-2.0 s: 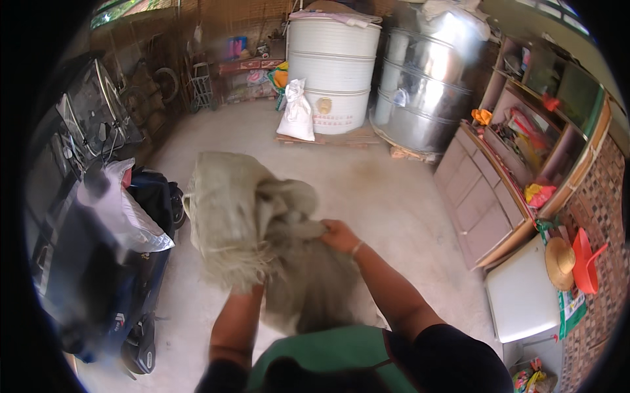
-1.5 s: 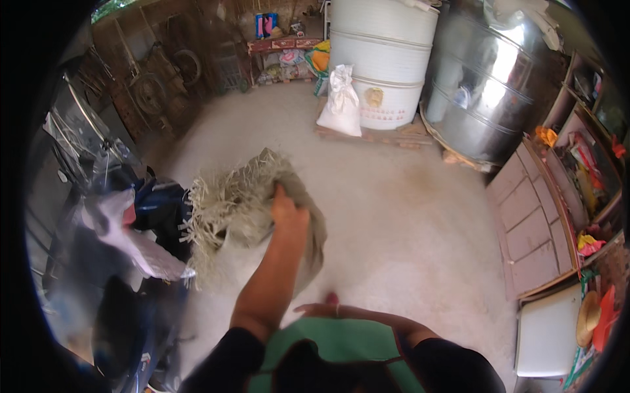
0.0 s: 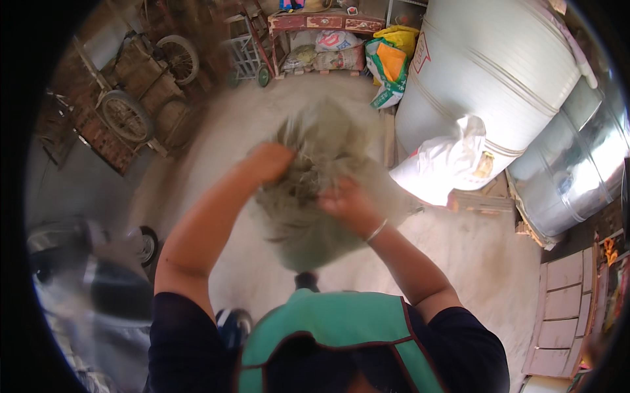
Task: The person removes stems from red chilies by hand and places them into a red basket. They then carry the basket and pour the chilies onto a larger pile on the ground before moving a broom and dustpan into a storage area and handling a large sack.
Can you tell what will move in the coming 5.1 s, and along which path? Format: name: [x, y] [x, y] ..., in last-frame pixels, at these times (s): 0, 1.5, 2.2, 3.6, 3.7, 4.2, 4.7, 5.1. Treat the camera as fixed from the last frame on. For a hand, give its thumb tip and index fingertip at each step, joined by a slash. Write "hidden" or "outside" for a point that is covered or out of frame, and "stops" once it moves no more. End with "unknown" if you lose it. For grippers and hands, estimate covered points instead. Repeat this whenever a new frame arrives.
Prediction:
gray-green woven sack: [320, 187] [302, 66] [296, 45] [297, 44] [296, 43] [303, 50] [305, 49] hidden
left hand: [284, 168]/[290, 160] [289, 75]/[288, 80] [293, 55]/[289, 60] [303, 51]/[300, 49] [303, 51]/[300, 49] [298, 61]/[296, 60] [295, 64]/[293, 63] [291, 48]/[288, 48]
right hand: [335, 207]/[324, 199] [308, 67]/[307, 69] [303, 41]/[302, 43] [302, 34]/[303, 29] [297, 35]/[296, 29] [302, 40]/[304, 37] [306, 35]/[309, 33] [295, 53]/[293, 53]

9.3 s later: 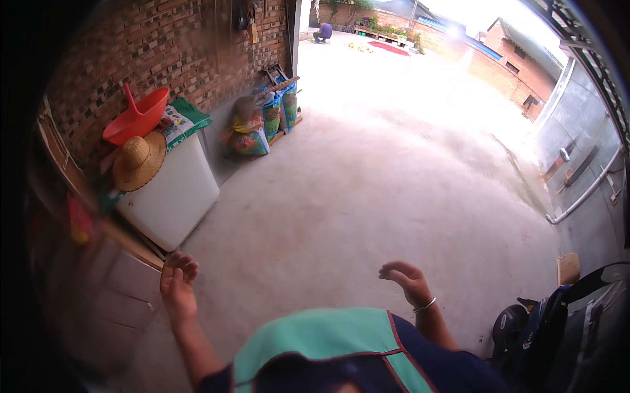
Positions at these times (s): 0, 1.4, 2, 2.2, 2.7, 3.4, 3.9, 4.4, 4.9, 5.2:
straw broom: [264, 96] [264, 96] [271, 100] [271, 103] [267, 89] [241, 94] [286, 92] [342, 95] [356, 67] [355, 63]
metal dustpan with red handle: hidden [219, 145] [219, 145] [219, 145] [219, 145] [214, 150] [238, 152] [290, 143] [337, 82] [343, 67]
left hand: [180, 270]/[180, 253] [257, 70]/[258, 71] [273, 85]/[272, 88] [271, 85]/[271, 88] [243, 110]/[241, 112] [209, 144]/[209, 146] [229, 141]/[227, 143] [282, 118]/[282, 120] [326, 72]/[326, 74] [331, 57]/[332, 59]
right hand: [393, 272]/[387, 269] [287, 75]/[286, 75] [287, 87]/[285, 87] [289, 89]/[288, 89] [290, 79]/[290, 78] [256, 81]/[255, 80] [304, 81]/[303, 80] [357, 102]/[361, 105] [363, 75]/[364, 78] [362, 68]/[362, 70]

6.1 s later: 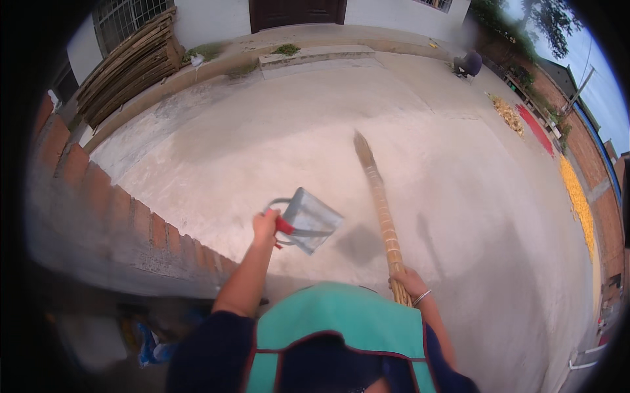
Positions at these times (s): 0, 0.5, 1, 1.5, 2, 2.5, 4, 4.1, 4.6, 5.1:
straw broom: [381, 206] [334, 158] [300, 119] [269, 101] [248, 87] [240, 81] [242, 57] stops
metal dustpan with red handle: [307, 222] [270, 170] [244, 114] [215, 90] [202, 71] [198, 63] [208, 54] stops
left hand: [278, 210]/[275, 214] [249, 154]/[247, 159] [220, 108]/[221, 112] [201, 86]/[201, 89] [189, 68]/[188, 71] [192, 58]/[191, 61] stops
right hand: [392, 273]/[391, 274] [346, 166]/[347, 168] [301, 100]/[303, 105] [259, 70]/[258, 75] [236, 56]/[233, 58] [226, 54]/[224, 54] [202, 57]/[203, 58] [202, 61]/[204, 62] [202, 67]/[203, 67] [198, 47]/[198, 46]

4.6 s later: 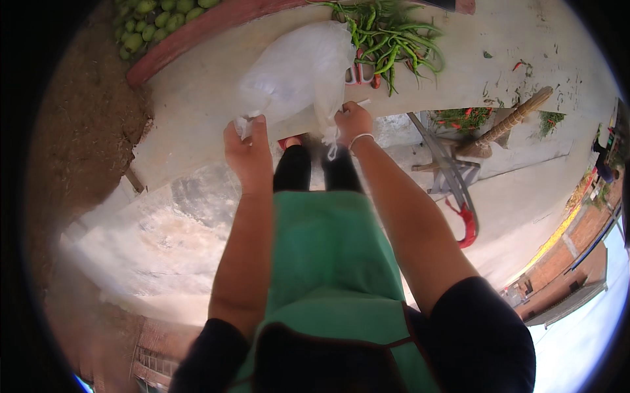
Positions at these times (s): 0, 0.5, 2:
white plastic bag: [295, 77] [280, 82] [290, 96]
left hand: [260, 119]/[247, 119] [261, 119]/[253, 115] [242, 139]/[251, 125]
right hand: [337, 113]/[343, 112] [374, 92]/[386, 69] [364, 129]/[372, 109]

